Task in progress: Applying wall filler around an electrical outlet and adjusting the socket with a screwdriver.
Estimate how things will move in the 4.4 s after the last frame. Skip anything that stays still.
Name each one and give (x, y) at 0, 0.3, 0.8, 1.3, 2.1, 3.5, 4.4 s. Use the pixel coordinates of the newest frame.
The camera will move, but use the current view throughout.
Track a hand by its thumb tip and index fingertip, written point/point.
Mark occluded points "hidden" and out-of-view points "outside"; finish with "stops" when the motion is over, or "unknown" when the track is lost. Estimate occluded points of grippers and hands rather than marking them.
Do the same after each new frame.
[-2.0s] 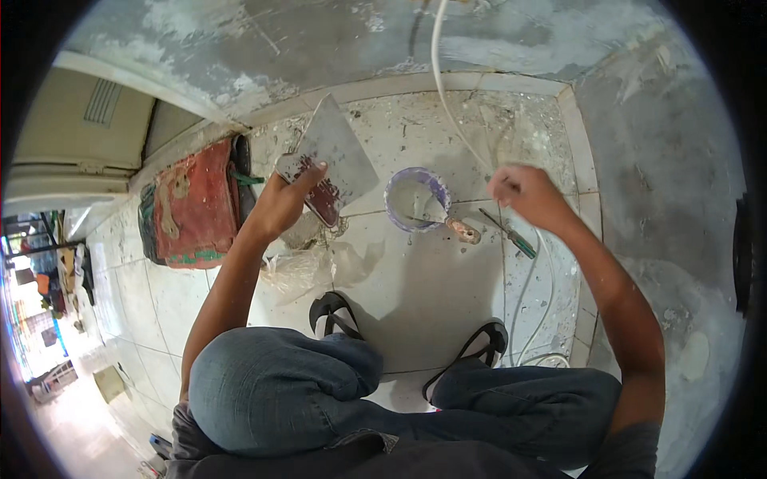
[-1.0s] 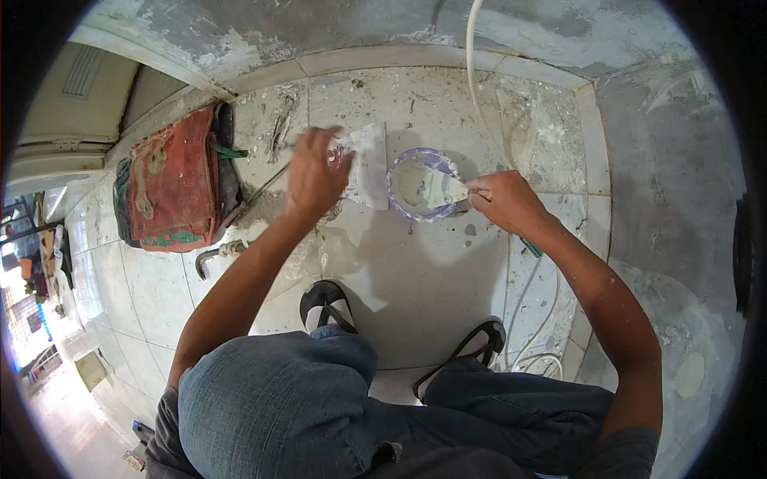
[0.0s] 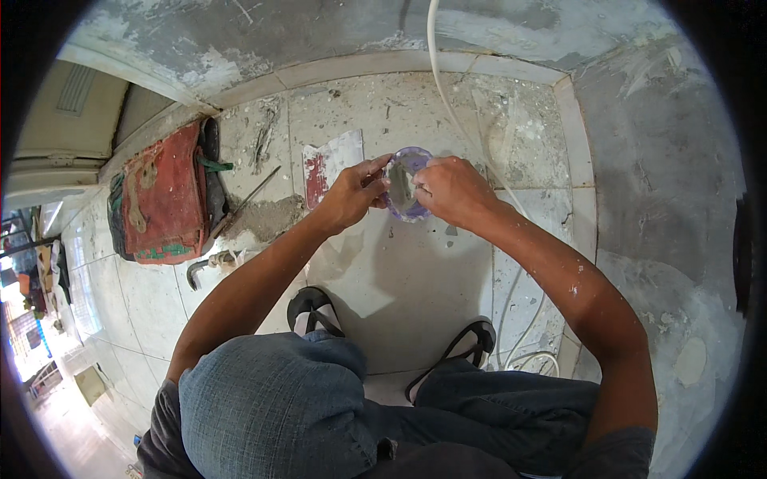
narrow triangular putty knife: (411, 186) (407, 188) (419, 179) (402, 187) (411, 189) (425, 199) (456, 191)
purple tub of wall filler: (409, 183) (409, 185) (404, 190) (395, 189) (393, 190) (411, 206) (419, 201)
left hand: (388, 181)/(391, 160) (385, 182)/(389, 163) (371, 187)/(378, 166) (362, 182)/(372, 165) (365, 180)/(376, 163) (388, 190)/(406, 174) (385, 191)/(389, 181)
right hand: (422, 191)/(423, 188) (415, 197)/(415, 192) (447, 190)/(439, 183) (445, 195)/(425, 183) (452, 203)/(436, 191) (446, 194)/(443, 195) (494, 191)/(482, 183)

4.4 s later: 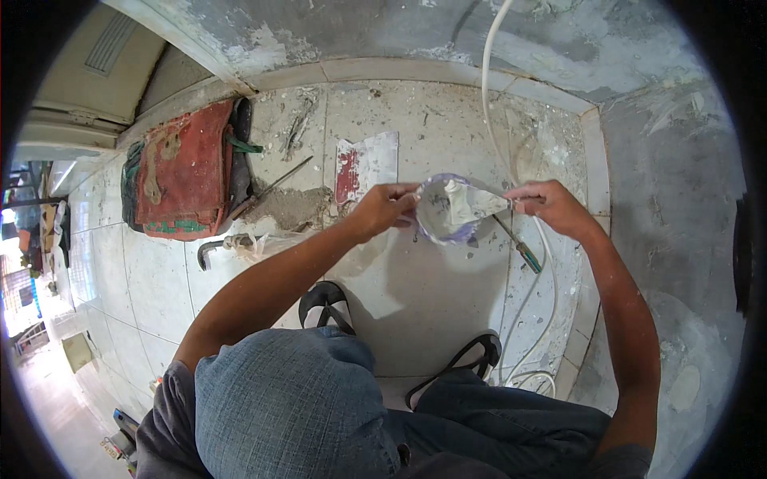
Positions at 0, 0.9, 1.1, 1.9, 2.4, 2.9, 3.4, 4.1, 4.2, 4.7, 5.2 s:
wide metal scraper with red grip: (366, 168) (380, 169) (415, 118) hidden hidden (646, 44) (654, 41) (630, 12) (628, 10) (618, 6) (613, 3)
narrow triangular putty knife: (485, 204) (517, 214) (545, 184) (640, 116) (631, 140) (605, 127) (596, 125) (596, 128) (598, 124) (589, 30) outside
left hand: (414, 195)/(417, 186) (356, 159)/(352, 164) (358, 108)/(359, 121) outside outside (527, 44)/outside (536, 35)/outside (527, 51)/outside (526, 49)/outside (530, 45)/outside (531, 45)/outside
right hand: (519, 208)/(508, 199) (547, 255)/(531, 233) (568, 232)/(557, 205) (649, 177)/(640, 143) (635, 189)/(634, 159) (608, 170)/(596, 141) (603, 167)/(589, 141) (601, 167)/(589, 143) (602, 162)/(593, 139) (612, 70)/(608, 49) (605, 34)/(590, 8)

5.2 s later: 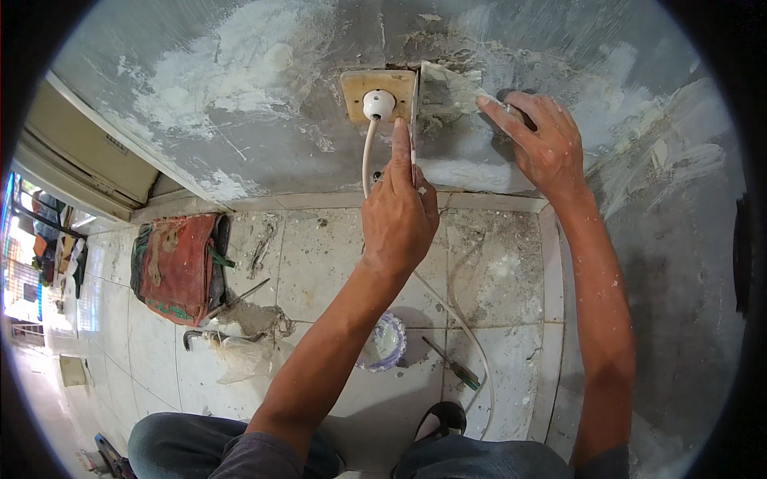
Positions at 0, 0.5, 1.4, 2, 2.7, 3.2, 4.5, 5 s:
wide metal scraper with red grip: (415, 120) (415, 124) (421, 125) (424, 127) (417, 128) (416, 132) (421, 135) (419, 129)
narrow triangular putty knife: (465, 93) (475, 93) (461, 112) (514, 120) (501, 115) (456, 105) (452, 117) (512, 125)
right hand: (521, 124)/(487, 101) (541, 127)/(498, 94) (520, 145)/(477, 117) (557, 162)/(527, 131) (553, 147)/(519, 124) (513, 134)/(476, 114) (506, 149)/(474, 128) (557, 167)/(528, 138)

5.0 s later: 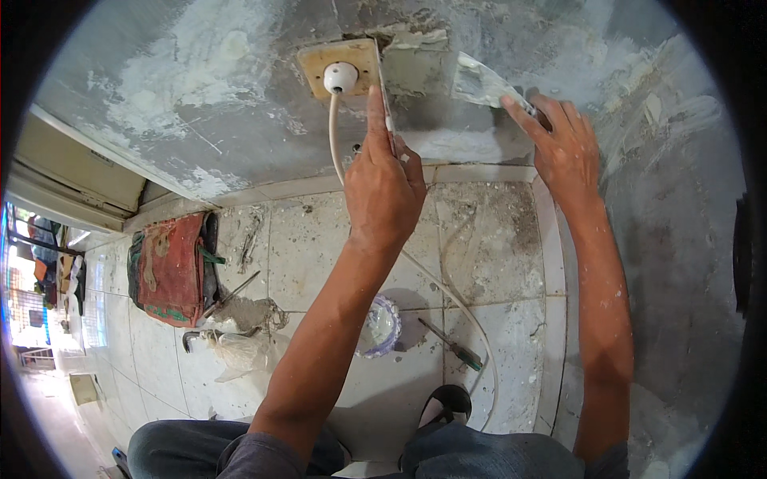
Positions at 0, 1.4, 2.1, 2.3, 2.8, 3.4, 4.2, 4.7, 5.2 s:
wide metal scraper with red grip: (386, 98) (384, 100) (384, 102) (385, 99) (383, 98) (411, 216) (402, 262) (395, 252) (421, 271)
narrow triangular putty knife: (489, 87) (467, 108) (455, 91) (460, 97) (501, 129) (515, 211) (448, 252) (488, 246) (505, 266)
left hand: (400, 150)/(365, 91) (399, 152)/(363, 92) (395, 149)/(359, 93) (399, 150)/(366, 90) (398, 149)/(364, 92) (380, 220)/(387, 210) (373, 240)/(389, 241) (360, 233)/(372, 237) (392, 251)/(402, 256)
right hand: (542, 128)/(506, 99) (508, 159)/(485, 123) (501, 137)/(468, 107) (508, 146)/(479, 115) (530, 181)/(513, 147) (518, 250)/(503, 232) (498, 262)/(465, 246) (524, 273)/(508, 253) (517, 290)/(509, 298)

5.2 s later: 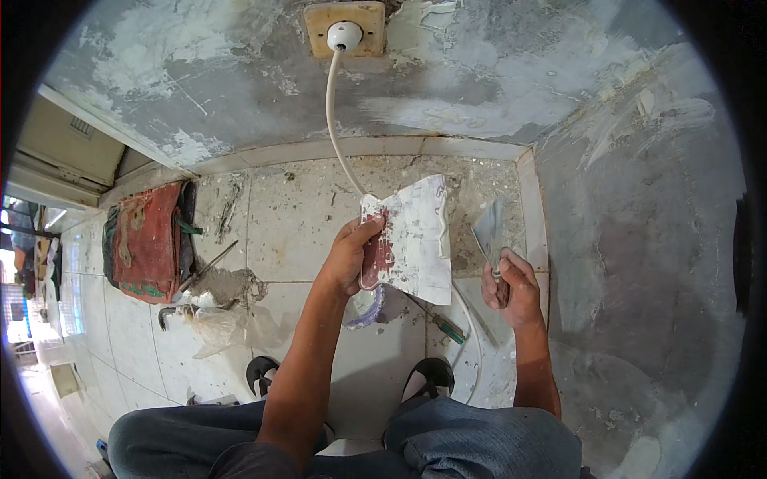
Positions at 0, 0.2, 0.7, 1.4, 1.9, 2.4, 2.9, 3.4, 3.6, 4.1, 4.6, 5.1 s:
wide metal scraper with red grip: (406, 239) (405, 251) (403, 260) (396, 215) (407, 215) (433, 231) (420, 226) (381, 91) (373, 76) (383, 55) (381, 66) (382, 60)
narrow triangular putty knife: (491, 237) (462, 254) (453, 268) (479, 263) (454, 260) (471, 251) (494, 222) (504, 218) stops
left hand: (377, 218)/(387, 224) (378, 226)/(390, 232) (382, 230)/(391, 238) (366, 205)/(374, 213) (390, 220)/(397, 226) (416, 246)/(417, 235) (399, 245)/(405, 227) (384, 133)/(374, 116) (379, 117)/(363, 92) (384, 96)/(368, 60) (380, 111)/(366, 73) (384, 110)/(372, 70)
right hand: (503, 261)/(495, 269) (479, 263)/(480, 279) (470, 276)/(477, 293) (495, 298)/(490, 275) (474, 293)/(473, 262) (493, 281)/(488, 250) (517, 265)/(518, 227) (518, 253)/(516, 224) stops

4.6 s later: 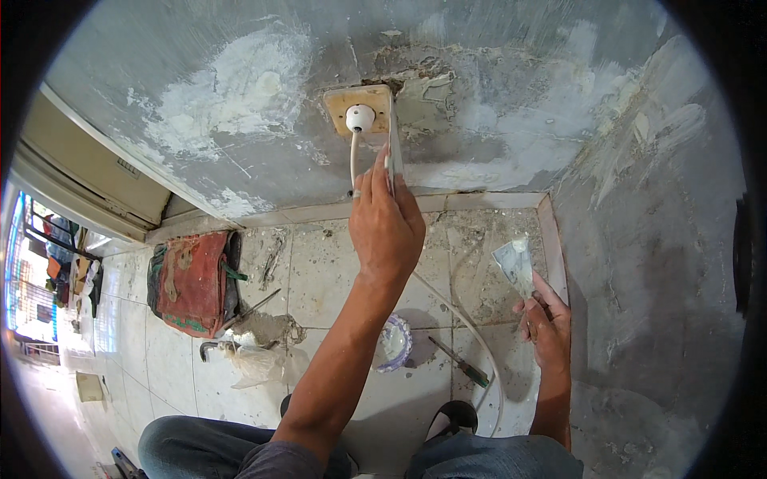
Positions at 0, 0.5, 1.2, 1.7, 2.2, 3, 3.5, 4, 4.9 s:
narrow triangular putty knife: (518, 267) (519, 267) (520, 268) (502, 152) (435, 89) (434, 73) (499, 68) (448, 95) (435, 106)
left hand: (397, 182)/(382, 148) (400, 181)/(386, 146) (403, 167)/(383, 137) stops
right hand: (530, 300)/(531, 272) (531, 301)/(530, 272) (531, 299)/(532, 272) (525, 191)/(519, 167) (493, 112)/(455, 97) (491, 84)/(437, 78) (553, 102)/(507, 81) (506, 114)/(464, 104) (490, 126)/(449, 114)

